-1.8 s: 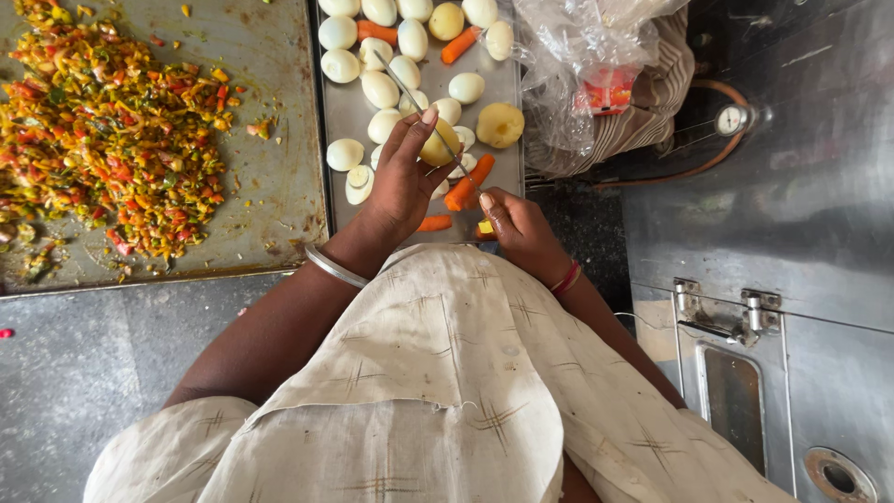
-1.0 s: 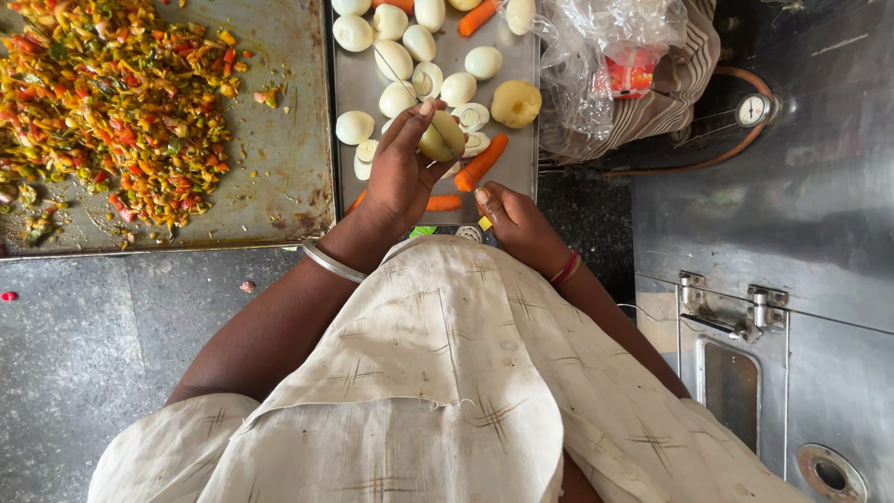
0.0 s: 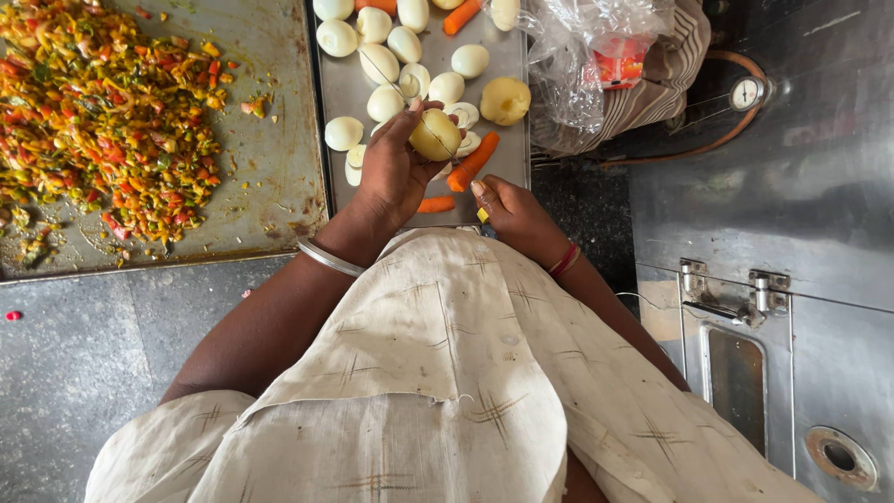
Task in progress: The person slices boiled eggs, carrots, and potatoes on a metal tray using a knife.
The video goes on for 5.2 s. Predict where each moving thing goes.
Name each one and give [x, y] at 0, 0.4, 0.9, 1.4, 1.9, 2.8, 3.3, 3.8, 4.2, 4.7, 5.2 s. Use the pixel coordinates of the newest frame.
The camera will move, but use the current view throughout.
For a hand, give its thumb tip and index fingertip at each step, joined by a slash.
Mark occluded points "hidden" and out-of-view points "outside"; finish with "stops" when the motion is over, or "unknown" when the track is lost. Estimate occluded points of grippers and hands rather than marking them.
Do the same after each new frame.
long knife with yellow handle: [432, 131] [434, 139] [427, 137] [434, 146] [435, 143] [488, 102] [467, 101] [446, 99] [448, 94] [440, 100] [434, 105]
peeled boiled potato: [434, 136] [432, 139] [426, 134] [428, 139] [439, 146] [425, 115] [436, 120] [444, 131] [444, 129] [437, 129] [437, 130]
left hand: [411, 105]/[438, 105] [406, 109]/[433, 106] [384, 94]/[431, 100] [381, 91]/[438, 104] [383, 95]/[449, 113] [430, 131]/[428, 88] [445, 126]/[432, 98] [428, 113]/[450, 98] [436, 113]/[450, 95] [423, 103]/[442, 92] [433, 101]/[443, 94]
right hand: [473, 186]/[478, 205] [474, 188]/[477, 206] [470, 193]/[468, 200] [471, 201]/[469, 204] [475, 203]/[467, 207] [510, 175]/[488, 192] [499, 175]/[475, 192] [486, 172]/[471, 199] [487, 171]/[470, 198] [483, 175]/[472, 203] [478, 180]/[464, 201]

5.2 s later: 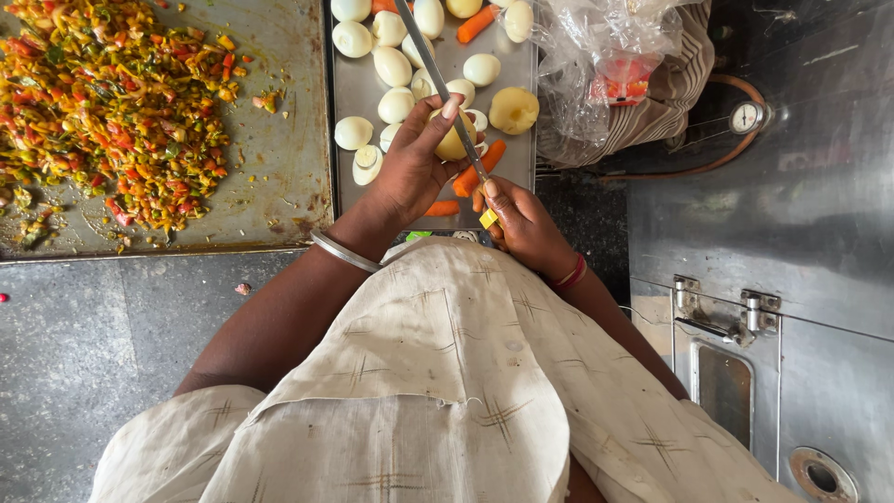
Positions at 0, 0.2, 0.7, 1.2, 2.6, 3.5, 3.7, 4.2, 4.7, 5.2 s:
long knife with yellow handle: [450, 109] [450, 111] [449, 111] [434, 105] [443, 131] [515, 97] [504, 101] [476, 114] [442, 132] [437, 140]
peeled boiled potato: [451, 134] [451, 133] [454, 133] [455, 136] [456, 146] [476, 135] [462, 134] [441, 142] [441, 156] [446, 158]
left hand: [450, 105]/[459, 99] [457, 108]/[461, 100] [454, 105]/[460, 95] [445, 106]/[464, 107] [444, 113]/[459, 101] [456, 126]/[488, 97] [450, 110]/[477, 91] [440, 154]/[461, 115] [408, 101]/[459, 138] [431, 119]/[468, 140]
right hand: [489, 185]/[473, 206] [488, 187]/[472, 204] [485, 183]/[464, 184] [477, 182]/[457, 194] [477, 186]/[473, 213] [539, 170]/[516, 198] [529, 176]/[509, 203] [507, 184]/[493, 212] [492, 191]/[484, 223] [487, 197]/[484, 226]

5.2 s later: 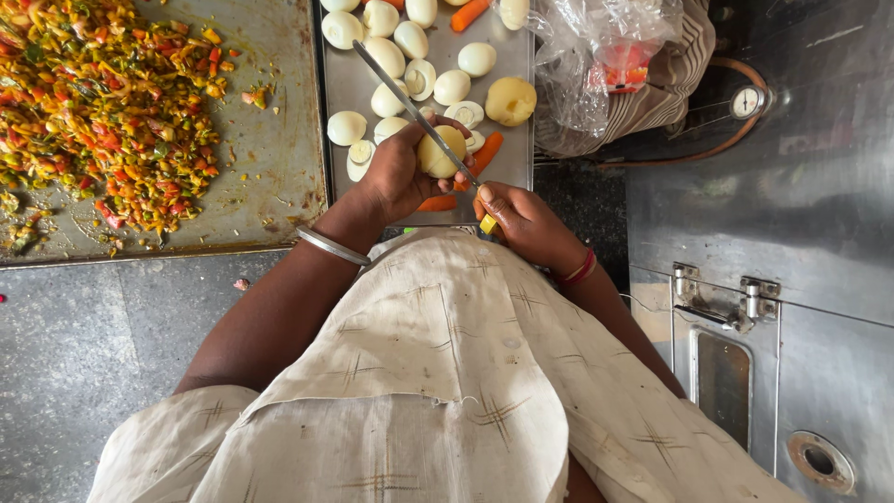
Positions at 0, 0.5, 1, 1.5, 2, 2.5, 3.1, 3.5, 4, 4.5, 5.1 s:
long knife with yellow handle: [432, 134] [430, 132] [425, 134] [428, 130] [426, 130] [424, 132] [414, 124] [417, 119] [412, 111] [417, 117] [420, 122]
left hand: [425, 112]/[463, 133] [423, 116]/[460, 129] [374, 86]/[463, 132] [419, 100]/[464, 128] [425, 101]/[468, 126] [408, 89]/[468, 127] [411, 91]/[466, 124] [391, 86]/[474, 126] [417, 91]/[472, 125] [457, 141]/[470, 126] [458, 162]/[467, 125]
right hand: [483, 191]/[481, 221] [483, 192]/[480, 221] [477, 191]/[477, 218] [478, 188]/[481, 218] [474, 181]/[482, 209] [468, 183]/[468, 195] [467, 180]/[469, 192] [475, 181]/[477, 202] [478, 182]/[478, 201] [479, 183]/[479, 210] [478, 184]/[475, 210]

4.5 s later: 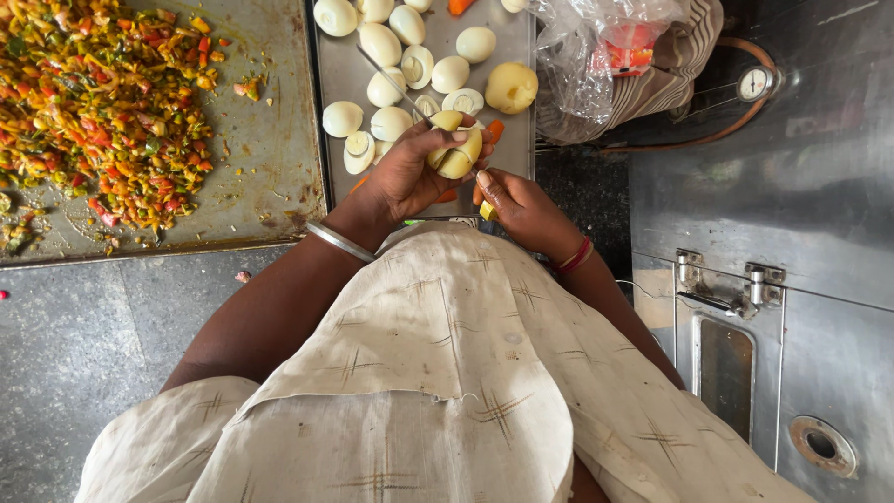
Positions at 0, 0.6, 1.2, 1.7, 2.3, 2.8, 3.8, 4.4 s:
long knife with yellow handle: [416, 110] [420, 115] [422, 120] [462, 103] [454, 88] [458, 80] [469, 73] [474, 66]
peeled boiled potato: [454, 144] [451, 141] [448, 146] [439, 147] [346, 68] [368, 81] hidden hidden
left hand: [458, 135]/[470, 118] [459, 156]/[468, 118] [461, 147]/[462, 117] [398, 83]/[457, 121] [375, 80]/[366, 47] [372, 93]/[369, 53] [359, 53]/[383, 33] [375, 80]/[395, 40]
right hand: [480, 178]/[480, 204] [479, 178]/[477, 204] [478, 179]/[474, 205] [511, 165]/[491, 197] [507, 164]/[488, 192] [511, 155]/[486, 185] [507, 151]/[489, 173] [509, 150]/[486, 170]

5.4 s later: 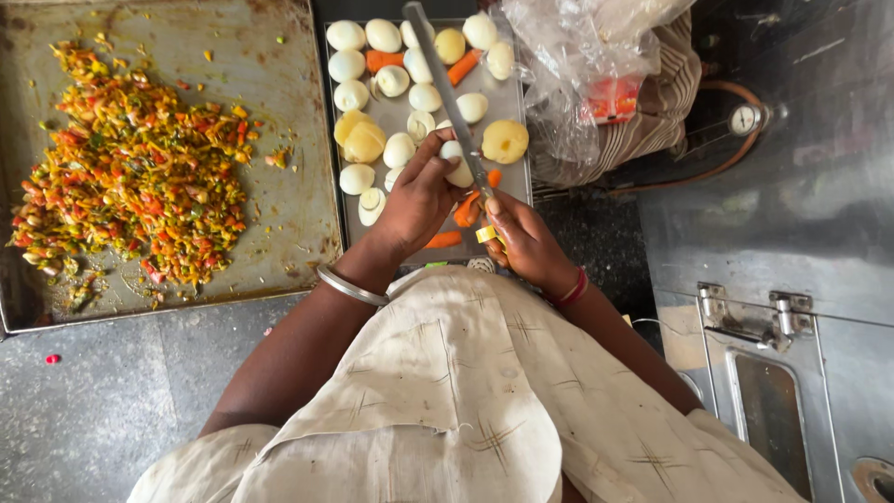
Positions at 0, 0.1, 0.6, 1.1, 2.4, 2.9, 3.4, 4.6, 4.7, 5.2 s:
long knife with yellow handle: [458, 123] [449, 127] [437, 164] [444, 149] [438, 161] [437, 162] [446, 142] [495, 142] [494, 143] [482, 139]
peeled boiled egg: [455, 162] [451, 162] [393, 124] [442, 160] [443, 171] [438, 169] [436, 162] [383, 114] stops
left hand: [451, 160]/[466, 135] [446, 160]/[459, 133] [388, 120]/[396, 91] [433, 155]/[449, 126] [431, 148]/[440, 133] [404, 130]/[438, 136] [395, 113]/[440, 132] [372, 121]/[383, 86] [382, 108]/[389, 76] [421, 95]/[425, 89]
right hand: [492, 202]/[469, 211] [485, 202]/[465, 219] [483, 226]/[471, 247] [485, 217]/[469, 230] [479, 222]/[468, 230] [479, 220]/[465, 227] [489, 207]/[470, 225] [524, 208]/[507, 228] [522, 211]/[507, 228] [515, 204]/[501, 222]

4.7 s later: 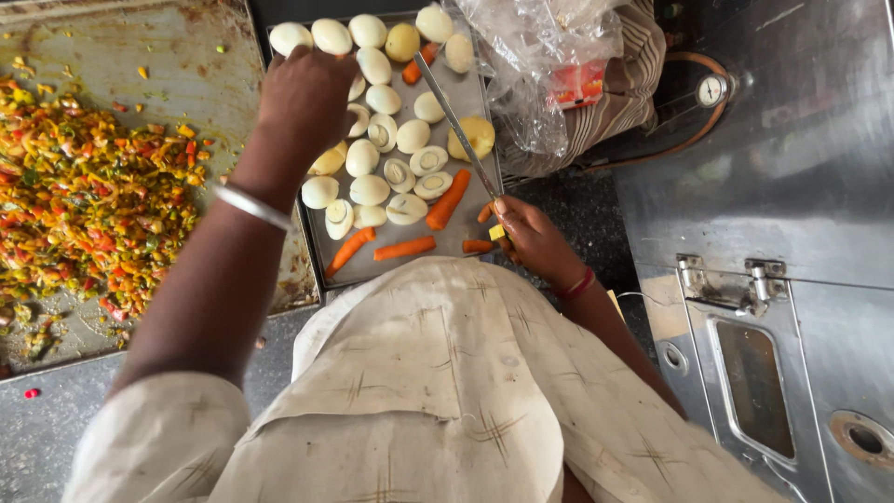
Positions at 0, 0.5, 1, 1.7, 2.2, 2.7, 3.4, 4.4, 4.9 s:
long knife with yellow handle: [462, 140] [450, 137] [457, 131] [419, 133] [411, 161] [407, 167] [411, 175] [422, 159] [464, 123]
peeled boiled egg: [383, 99] [402, 99] [407, 94] [414, 147] [376, 146] [380, 162] [388, 169] [393, 176] [380, 131]
left hand: [345, 113]/[349, 80] [385, 97]/[389, 90] [415, 105]/[420, 75] [405, 135]/[420, 113] [373, 136]/[388, 115] [389, 139]/[397, 121] [387, 144]/[396, 122] [364, 123]/[403, 137] [398, 108]/[402, 111]
right hand: [497, 205]/[483, 224] [488, 200]/[476, 218] [491, 204]/[474, 218] [464, 206]/[444, 214] [456, 220]/[442, 242] [453, 225]/[447, 243] [454, 228]/[449, 247] [469, 218]/[455, 236] [495, 193]/[474, 211]

